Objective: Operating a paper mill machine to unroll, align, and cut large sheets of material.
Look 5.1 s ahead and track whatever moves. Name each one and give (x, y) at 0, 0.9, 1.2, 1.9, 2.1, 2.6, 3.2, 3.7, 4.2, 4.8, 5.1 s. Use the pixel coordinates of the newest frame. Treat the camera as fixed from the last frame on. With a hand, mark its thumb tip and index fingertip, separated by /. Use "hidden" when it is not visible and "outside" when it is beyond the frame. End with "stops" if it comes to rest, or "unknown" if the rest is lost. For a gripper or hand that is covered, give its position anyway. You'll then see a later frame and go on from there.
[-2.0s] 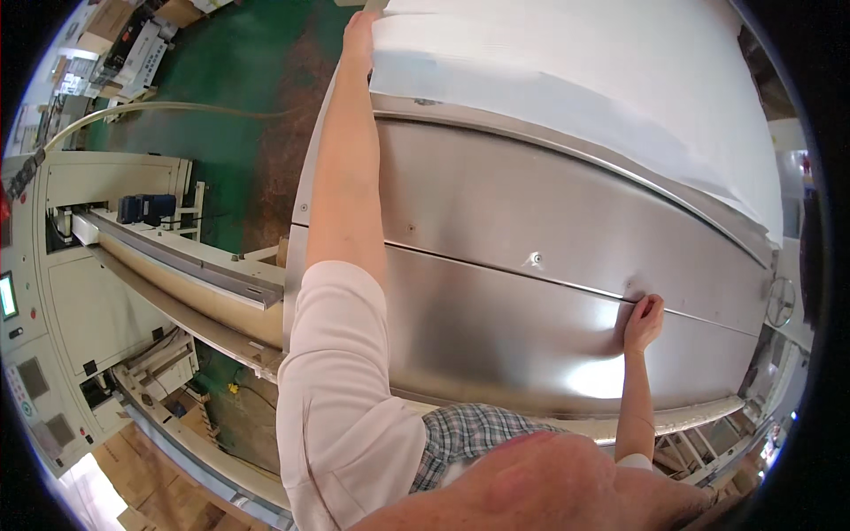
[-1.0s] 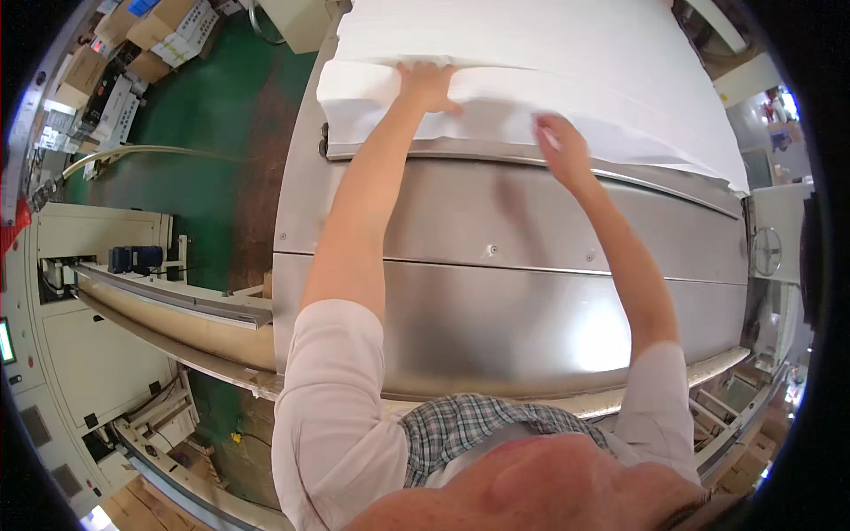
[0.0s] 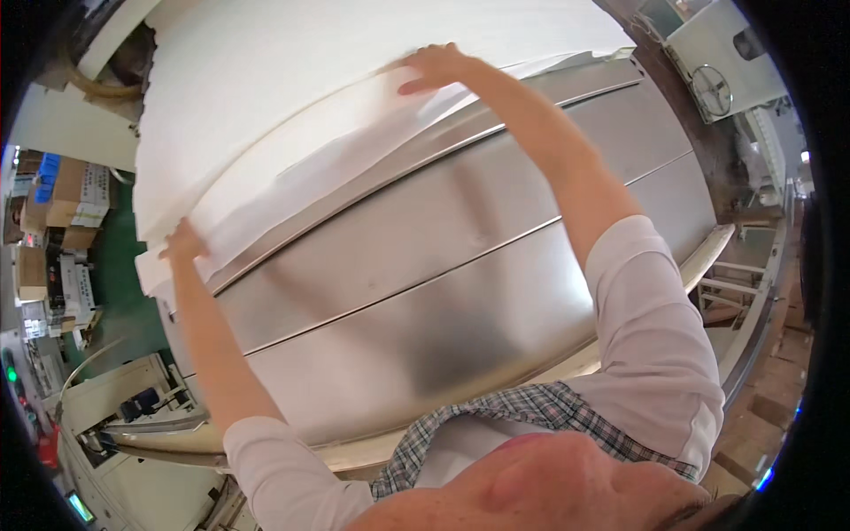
long white tissue paper stack: (339, 133) (404, 103) (417, 103) (477, 290) (487, 321) (473, 311) (441, 280) (418, 285) (371, 308) (320, 324) (368, 304)
left hand: (204, 256)/(181, 216) (177, 262)/(163, 239) (160, 256)/(143, 239) (226, 378)/(209, 364) (256, 402)/(240, 387) (241, 410)/(233, 384) (247, 333)/(245, 317) (620, 448)/(615, 436) outside (219, 340)/(210, 332) (228, 346)/(224, 344)
right hand: (404, 93)/(407, 64) (596, 53)/(587, 31) (622, 53)/(617, 32) (676, 178)/(671, 160) (672, 210)/(666, 194) (669, 191)/(658, 180) (640, 150)/(630, 144) (531, 226)/(519, 224) (435, 290)/(416, 281) (432, 288)/(420, 280) (446, 287)/(438, 280)

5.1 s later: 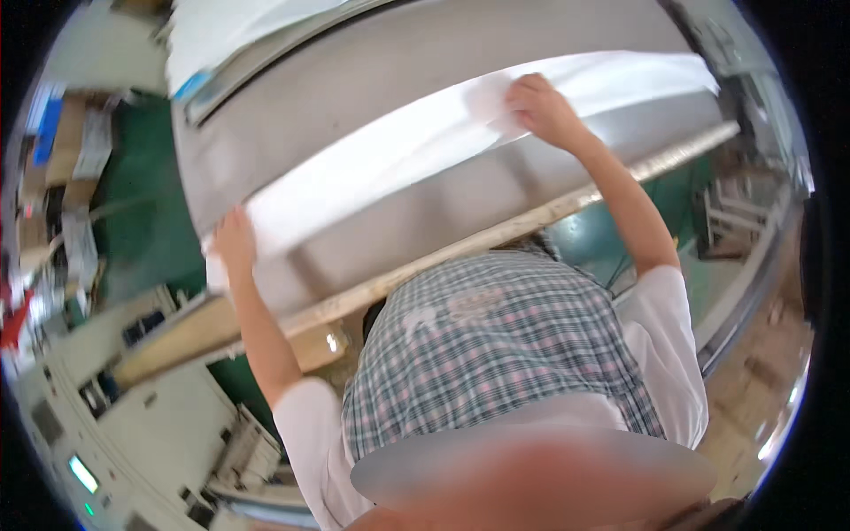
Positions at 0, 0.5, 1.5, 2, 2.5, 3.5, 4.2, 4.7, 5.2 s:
long white tissue paper stack: (432, 135) (437, 151) (519, 117) (484, 134) (435, 168) (318, 244) (92, 394) stops
left hand: (244, 216)/(238, 219) (242, 247)/(231, 243) (340, 181)/(313, 185) (349, 182)/(327, 186) (350, 178)/(328, 185) (392, 221)/(382, 218) (283, 272)/(289, 264) (194, 192)/(198, 185) (232, 177)/(214, 174)
right hand: (524, 113)/(516, 103) (566, 94)/(556, 74) (699, 64)/(699, 62) (654, 39)/(653, 38) (651, 56)/(647, 55) (485, 165)/(476, 151) (488, 78)/(485, 81) (481, 88)/(484, 85) (482, 90)/(485, 87)

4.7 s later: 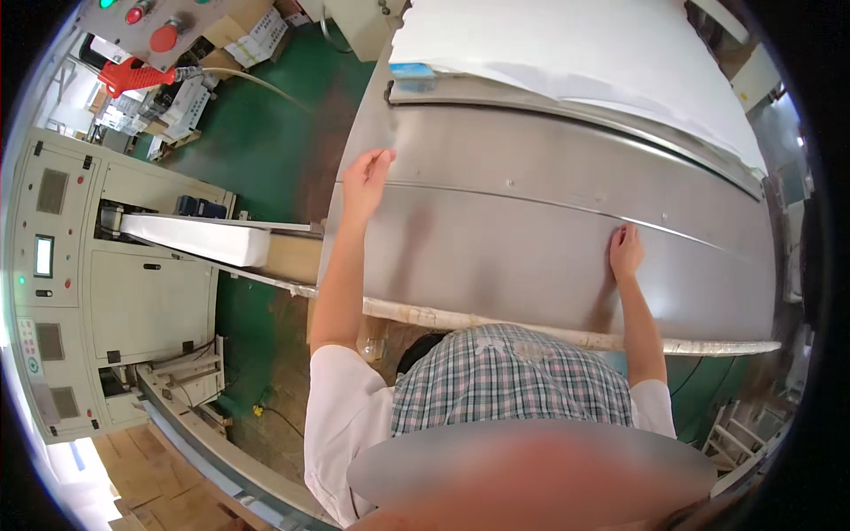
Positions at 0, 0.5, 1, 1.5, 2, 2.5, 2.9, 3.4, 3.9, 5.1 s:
red air blow gun: (133, 78) (133, 78) (133, 78) (133, 78) (133, 78) (133, 78) (129, 82) (158, 61) (463, 170) (463, 81)
left hand: (386, 156)/(390, 154) (396, 167)/(382, 153) (388, 167)/(380, 157) (387, 168)/(380, 158) (385, 167)/(377, 158) (165, 107)/(162, 117) (110, 80)/(102, 82) (141, 79)/(147, 69) (477, 180)/(468, 172) (480, 78)/(474, 82)
right hand: (621, 230)/(623, 229) (620, 231)/(623, 230) (619, 229)/(622, 228) (620, 229)/(623, 229) (617, 230)/(620, 231) (621, 235)/(624, 235) (615, 229)/(618, 228) (629, 162)/(635, 152) (617, 147)/(624, 130) (616, 157)/(627, 132)

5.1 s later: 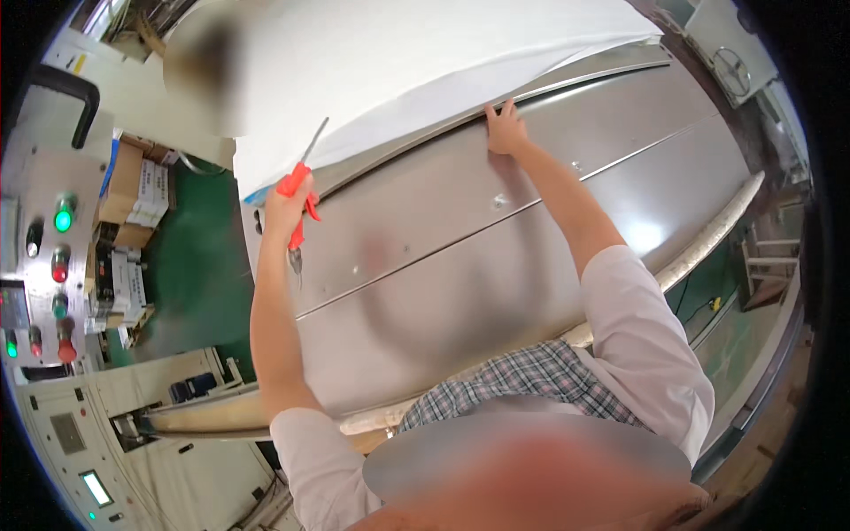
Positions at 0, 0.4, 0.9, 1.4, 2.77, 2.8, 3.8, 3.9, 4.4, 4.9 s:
red air blow gun: (295, 196) (396, 113) (468, 106) (162, 291) (70, 366) stops
left hand: (309, 179)/(309, 181) (410, 89)/(407, 98) (497, 95)/(489, 100) (177, 282)/(167, 270) (256, 189)/(264, 191) (257, 188)/(264, 190) (245, 209)/(243, 212) (240, 199)/(239, 201) (236, 184)/(241, 180) (237, 191)/(245, 191)
right hand: (496, 134)/(492, 100) (494, 137)/(492, 101) (490, 137)/(487, 103) (541, 148)/(538, 131) (555, 164)/(555, 149) (555, 165)/(554, 150) (557, 162)/(556, 148) (556, 163)/(555, 149) stops

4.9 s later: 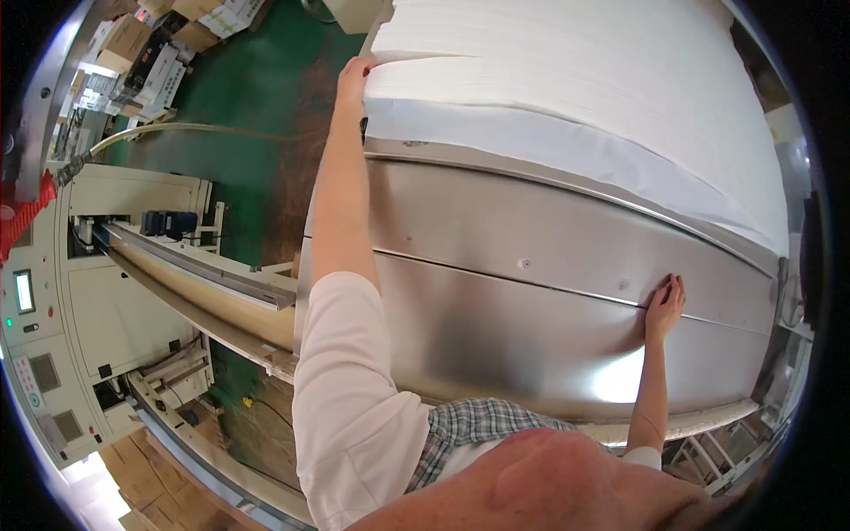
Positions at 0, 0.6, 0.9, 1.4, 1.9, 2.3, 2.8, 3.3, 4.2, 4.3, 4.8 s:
long white tissue paper stack: (571, 101) (593, 111) (585, 123) (595, 132) (666, 155) (682, 161) (702, 168) (668, 312) (634, 330) (630, 319) (680, 318)
left hand: (365, 58)/(374, 64) (518, 119)/(510, 70) (503, 132)/(502, 77) (480, 127)/(482, 69) (437, 124)/(437, 74) (395, 119)/(403, 81) (379, 88)/(377, 49) (347, 248)/(340, 205) (365, 280)/(374, 257) (380, 268)/(388, 251) (631, 338)/(646, 325)
right hand: (666, 289)/(675, 276) (673, 264)/(677, 251) (543, 98)/(534, 80) (648, 132)/(654, 127) (734, 215)/(729, 172) (766, 230)/(765, 204) (786, 240)/(793, 225) (774, 327)/(781, 313) (756, 329)/(750, 319) (753, 316)/(746, 311) (747, 309)/(751, 295)

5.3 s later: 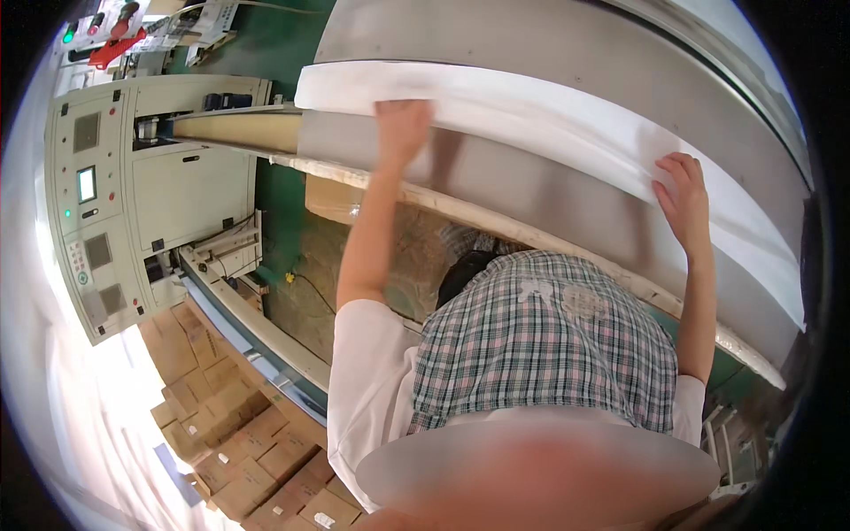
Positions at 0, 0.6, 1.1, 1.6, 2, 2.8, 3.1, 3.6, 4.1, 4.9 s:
long white tissue paper stack: (558, 122) (546, 120) (580, 155) (641, 168) (642, 171) (438, 151) (337, 148) (238, 130) stops
left hand: (431, 109)/(428, 91) (366, 39)/(364, 38) (381, 86)/(378, 92) (384, 83)/(376, 77) (430, 90)/(414, 82) (389, 142)/(390, 134) (409, 167)/(408, 160) (342, 77)/(340, 70) outside outside
right hand: (664, 187)/(666, 168) (575, 157)/(572, 137) (687, 200)/(691, 182) (791, 278)/(793, 266) (790, 237)/(792, 227) (653, 221)/(645, 195) (536, 177)/(535, 159) (590, 79)/(598, 67) (606, 103)/(612, 87) unknown

